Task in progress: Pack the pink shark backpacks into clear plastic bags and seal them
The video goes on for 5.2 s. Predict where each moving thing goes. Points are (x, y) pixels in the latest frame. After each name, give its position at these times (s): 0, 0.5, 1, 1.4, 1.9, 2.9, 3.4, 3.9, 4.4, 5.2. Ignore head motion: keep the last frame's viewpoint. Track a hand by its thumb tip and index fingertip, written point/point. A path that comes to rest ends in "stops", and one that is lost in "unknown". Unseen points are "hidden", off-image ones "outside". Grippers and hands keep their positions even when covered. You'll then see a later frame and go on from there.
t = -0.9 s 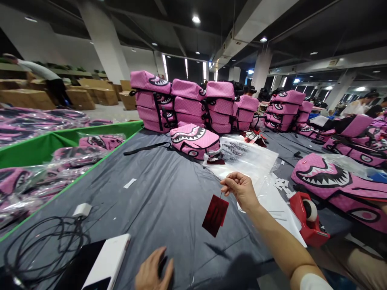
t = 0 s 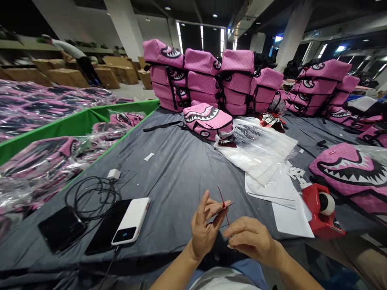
translucent red hang tag: (220, 210) (215, 213) (200, 216) (199, 215) (219, 244) (217, 252) (207, 246) (198, 262) hidden hidden
black barcode hang tag: hidden (224, 209) (222, 213) (222, 213) hidden hidden hidden (213, 235) (202, 207) (206, 210)
left hand: (224, 211)/(207, 193) (225, 220)/(222, 215) (213, 235)/(229, 231) (212, 235)/(225, 228) (226, 215)/(225, 213) (223, 217)/(222, 213) (217, 208)/(218, 200) (215, 211)/(225, 219) (204, 198)/(202, 198) (230, 235)/(231, 245)
right hand: (233, 247)/(228, 247) (234, 248)/(229, 251) (233, 255)/(227, 257) (231, 256)/(225, 258) (239, 241)/(237, 228) (228, 217)/(224, 223) (229, 204)/(224, 205) (218, 216)/(222, 220) (217, 190)/(219, 189) (237, 199)/(235, 207)

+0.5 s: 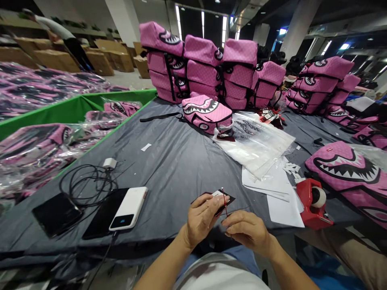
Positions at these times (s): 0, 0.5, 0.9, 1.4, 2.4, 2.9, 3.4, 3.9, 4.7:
translucent red hang tag: (213, 201) (198, 204) (197, 203) (216, 230) (213, 238) (203, 232) (194, 246) hidden hidden
black barcode hang tag: (221, 199) (219, 203) (219, 203) hidden hidden hidden (209, 223) (199, 198) (203, 200)
left hand: (222, 208)/(220, 202) (211, 221)/(226, 217) (209, 222)/(222, 215) (223, 204)/(222, 203) (221, 205)/(219, 203) (214, 197)/(216, 191) (213, 200)/(222, 208) (202, 189)/(200, 189) (226, 223)/(227, 233)
right hand: (230, 234)/(225, 236) (229, 240)/(223, 241) (226, 241)/(221, 243) (235, 227)/(233, 215) (225, 207)/(221, 212) (227, 195)/(222, 196) (215, 205)/(219, 209) (215, 182)/(217, 181) (234, 190)/(232, 198)

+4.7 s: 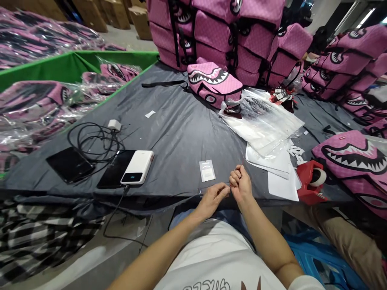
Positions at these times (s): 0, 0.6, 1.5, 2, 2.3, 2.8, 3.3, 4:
black barcode hang tag: (207, 170) (207, 170) (207, 170) (203, 170) (203, 183) (202, 278) (196, 289) outside
left hand: (229, 188)/(228, 196) (216, 208)/(213, 219) (181, 181)/(183, 175) (184, 178)/(184, 173) (199, 186)/(192, 177) (200, 262)/(204, 251) (194, 277)/(200, 264) (194, 283)/(200, 270)
right hand: (239, 162)/(236, 168) (222, 220)/(216, 219) (216, 175)/(220, 166) (207, 177)/(201, 160) (203, 178)/(210, 174) (208, 258)/(207, 255) (209, 269)/(210, 274) (209, 274)/(207, 277)

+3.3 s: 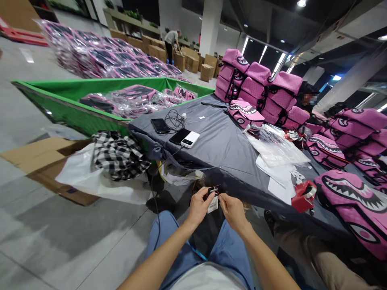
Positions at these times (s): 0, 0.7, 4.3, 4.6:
black barcode hang tag: (212, 201) (210, 204) hidden (187, 187)

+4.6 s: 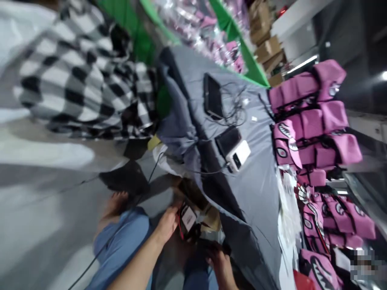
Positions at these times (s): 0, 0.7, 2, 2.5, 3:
translucent red hang tag: (183, 227) outside hidden outside outside
black barcode hang tag: (188, 217) outside outside outside outside
left hand: (183, 205)/(186, 208) outside outside outside outside

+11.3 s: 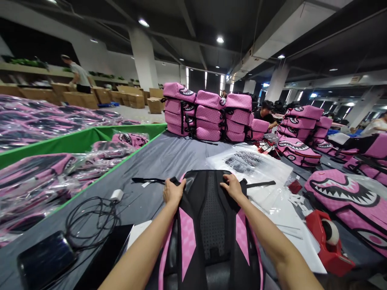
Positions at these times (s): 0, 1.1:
left hand: (184, 179)/(171, 178) (173, 183)/(171, 183)
right hand: (222, 184)/(222, 180) (254, 210)/(252, 206)

